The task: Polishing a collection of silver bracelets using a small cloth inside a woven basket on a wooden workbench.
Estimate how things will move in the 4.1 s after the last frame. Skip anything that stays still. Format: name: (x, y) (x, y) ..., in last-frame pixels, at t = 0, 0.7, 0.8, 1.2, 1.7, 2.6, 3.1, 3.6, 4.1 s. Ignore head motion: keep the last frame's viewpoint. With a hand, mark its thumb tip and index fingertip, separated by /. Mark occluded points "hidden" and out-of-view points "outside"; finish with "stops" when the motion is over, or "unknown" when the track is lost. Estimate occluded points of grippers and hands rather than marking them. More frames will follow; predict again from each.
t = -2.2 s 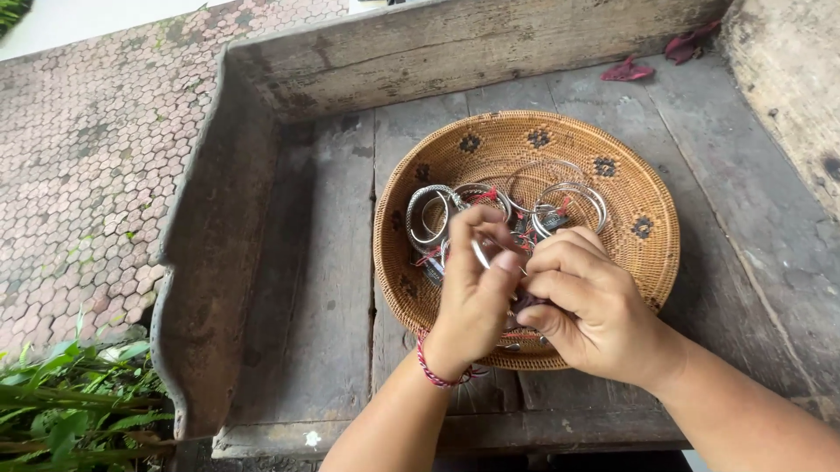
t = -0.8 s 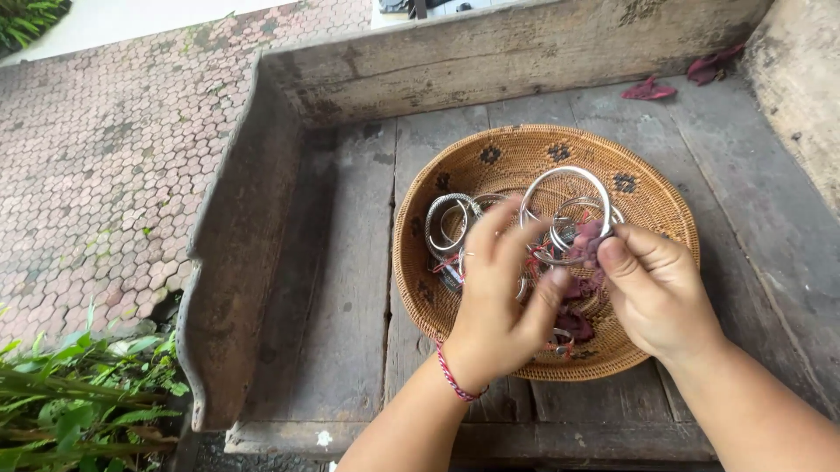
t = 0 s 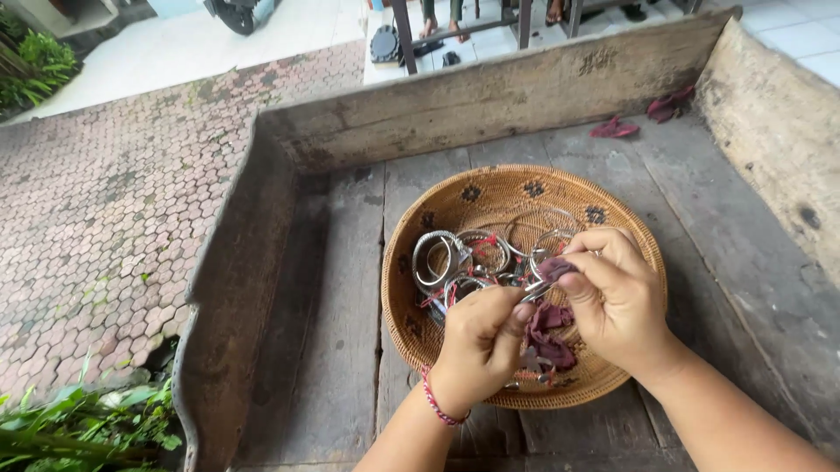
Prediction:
small maroon polishing cloth: (555, 269) (542, 289) (542, 302) (568, 259) (552, 293) (579, 265) (550, 305) (569, 271) (557, 284)
left hand: (526, 310)/(528, 316) (536, 313)/(552, 291) (535, 315)/(546, 307) (533, 309)/(537, 308) (531, 309)/(536, 307) (540, 320)/(547, 316) (533, 317)/(546, 310) (535, 315)/(539, 309) (532, 313)/(541, 304)
right hand: (568, 280)/(557, 262) (556, 305)/(553, 279) (555, 302)/(547, 284) (579, 270)/(566, 247) (547, 314)/(553, 290) (586, 281)/(586, 275) (553, 320)/(558, 309) (573, 285)/(578, 279) (559, 299)/(568, 292)

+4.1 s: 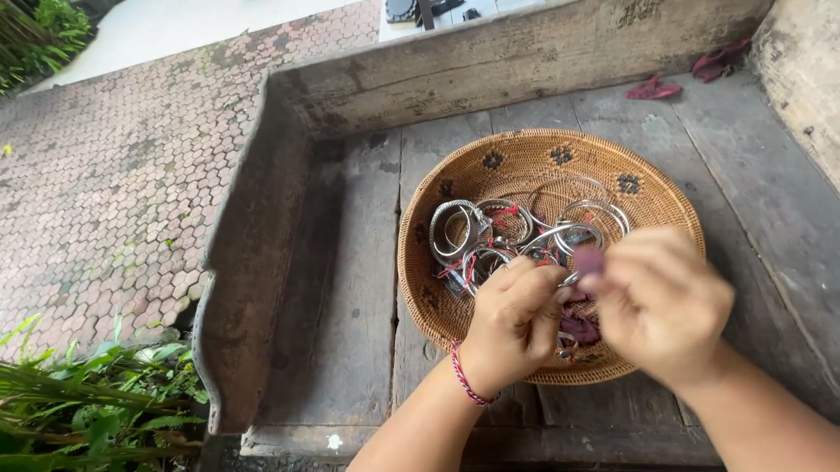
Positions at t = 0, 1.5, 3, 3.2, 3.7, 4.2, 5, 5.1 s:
smooth silver bangle: (562, 254) (605, 271) (573, 269) (597, 274) (565, 250) (576, 259) (613, 267) (600, 263)
small maroon polishing cloth: (588, 261) (651, 221) (605, 251) (650, 233) (582, 268) (609, 236) (658, 221) (634, 220)
left hand: (558, 290)/(568, 281) (570, 316)/(579, 317) (565, 296)/(567, 291) (573, 314)/(572, 298) (562, 290)/(569, 291) (564, 287)/(568, 287) (583, 312)/(588, 317) (571, 301)/(581, 307)
right hand: (589, 277)/(599, 270) (664, 238)/(639, 227) (619, 262)/(596, 257) (671, 243)/(633, 243) (583, 288)/(590, 264) (622, 255)/(614, 245) (675, 227)/(641, 237) (652, 229)/(629, 221)

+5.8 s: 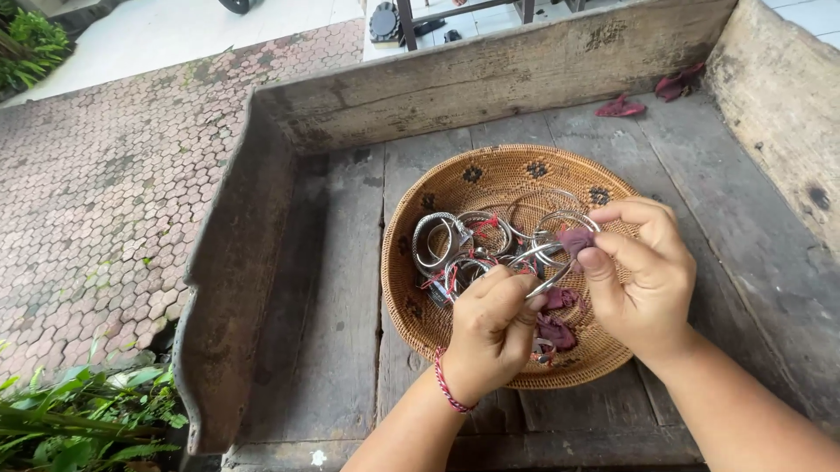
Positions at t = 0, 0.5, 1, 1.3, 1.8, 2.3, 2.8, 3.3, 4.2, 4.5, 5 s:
smooth silver bangle: (545, 269) (547, 276) (551, 267) (545, 265) (538, 270) (573, 264) (540, 269) (547, 266) (538, 287) (541, 274) (539, 272)
small maroon polishing cloth: (576, 240) (571, 257) (592, 242) (579, 240) (551, 278) (613, 228) (557, 270) (577, 244) (543, 279) (561, 246) (574, 248)
left hand: (538, 296)/(540, 293) (532, 295)/(537, 289) (521, 297)/(532, 289) (533, 297)/(538, 294) (531, 296)/(540, 293) (533, 299)/(553, 300) (541, 297)/(535, 308) (530, 297)/(534, 291) (527, 299)/(517, 314) (534, 289)/(517, 316) (522, 278)/(527, 276)
right hand: (590, 253)/(591, 244) (588, 263)/(565, 268) (594, 263)/(584, 240) (585, 257)/(574, 234) (558, 302)/(561, 279) (637, 232)/(605, 238) (566, 284)/(561, 265) (584, 266)/(575, 241) (549, 294)/(546, 289) (566, 265)/(567, 248) (579, 262)/(563, 256)

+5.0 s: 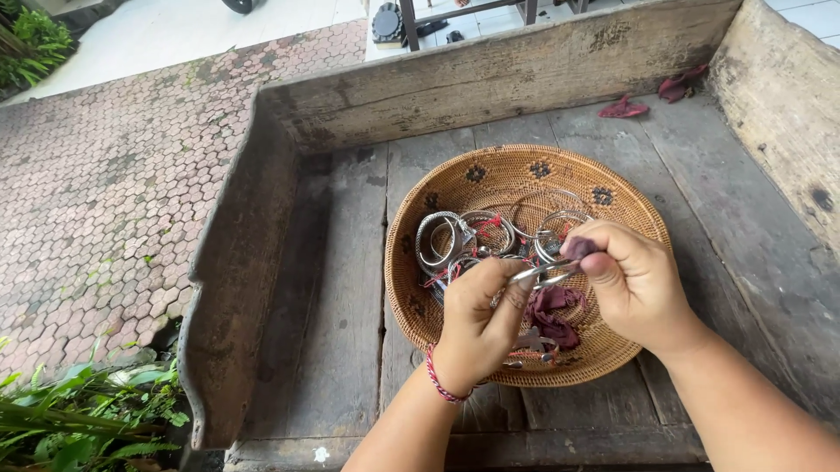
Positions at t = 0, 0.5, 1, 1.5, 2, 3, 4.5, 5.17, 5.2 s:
smooth silver bangle: (545, 273) (541, 302) (542, 291) (538, 284) (554, 274) (548, 263) (473, 280) hidden hidden
small maroon polishing cloth: (580, 249) (547, 286) (552, 279) (555, 262) (577, 246) (593, 243) hidden hidden hidden
twisted silver bracelet: (487, 233) (487, 233) (487, 233) (487, 233) (487, 233) (487, 233) (486, 227) (534, 228) (530, 230)
left hand: (527, 279)/(532, 277) (558, 310)/(533, 327) (539, 308)/(525, 331) (526, 297)/(524, 312) (541, 300)/(538, 314) (534, 289)/(544, 303) (480, 264)/(490, 256) (538, 284)/(529, 248) (537, 281)/(535, 240)
right hand: (585, 263)/(569, 257) (556, 306)/(554, 286) (555, 298)/(555, 283) (561, 290)/(548, 254) (588, 264)/(569, 247) (607, 250)/(584, 236) (518, 237)/(520, 233) (561, 212)/(550, 224) (556, 215)/(545, 226)

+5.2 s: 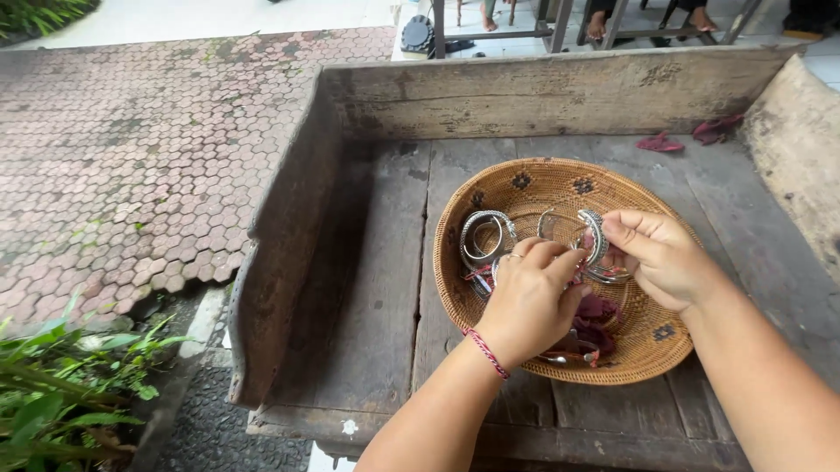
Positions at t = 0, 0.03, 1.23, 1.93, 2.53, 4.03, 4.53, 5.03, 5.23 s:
small maroon polishing cloth: hidden hidden (603, 281) (606, 288) (629, 273) (645, 274) (653, 268) (608, 288) (644, 284)
twisted silver bracelet: (585, 236) (582, 237) (599, 265) (596, 279) (602, 275) (599, 283) (605, 285) (603, 307) (600, 286)
left hand: (584, 289)/(580, 255) (584, 287)/(587, 247) (600, 291)/(602, 295) (585, 289)/(584, 299) (581, 288)/(581, 304) (577, 298)/(572, 320) (579, 304)/(576, 324) (578, 310)/(569, 330) (571, 301)/(564, 322)
right hand: (606, 227)/(593, 237) (602, 229)/(589, 238) (608, 287)/(598, 267) (608, 304)/(603, 270) (647, 279)/(617, 263) (663, 268)/(622, 258) (678, 258)/(631, 260) (619, 289)/(599, 289) (665, 283)/(630, 267)

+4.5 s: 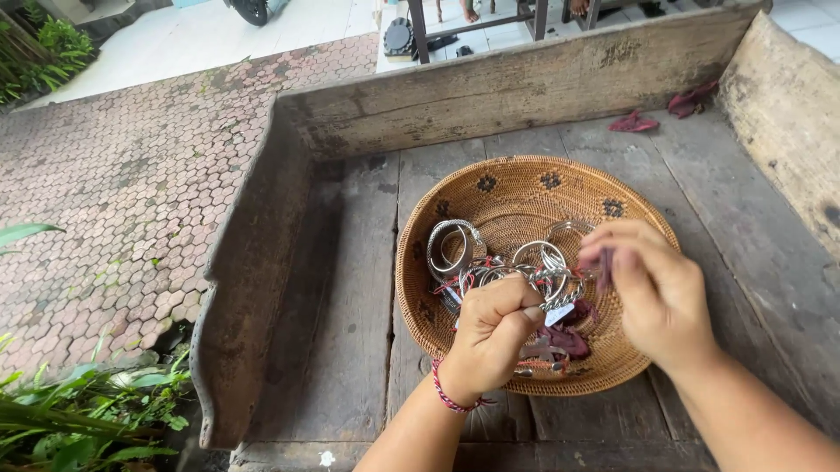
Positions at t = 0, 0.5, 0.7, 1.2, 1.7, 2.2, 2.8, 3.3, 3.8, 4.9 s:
small maroon polishing cloth: (602, 266) (562, 291) (592, 285) (578, 281) (599, 260) (603, 253) (554, 300) (595, 267) (558, 300) (567, 303)
twisted silver bracelet: (556, 288) (556, 312) (552, 290) (541, 278) (549, 281) (554, 285) (532, 280) (561, 285) (538, 285) (546, 294)
left hand: (532, 312)/(530, 334) (527, 320)/(524, 340) (525, 309)/(519, 331) (534, 298)/(532, 316) (537, 303)/(540, 321) (530, 306)/(536, 328) (528, 308)/(529, 329) (540, 303)/(553, 293) (536, 304)/(530, 325) (531, 310)/(530, 332)
right hand: (622, 255)/(583, 259) (572, 291)/(553, 293) (610, 283)/(578, 268) (590, 282)/(563, 267) (595, 262)/(580, 259) (615, 250)/(586, 240) (557, 310)/(539, 279) (605, 269)/(576, 277) (562, 313)/(544, 284) (572, 312)/(552, 284)

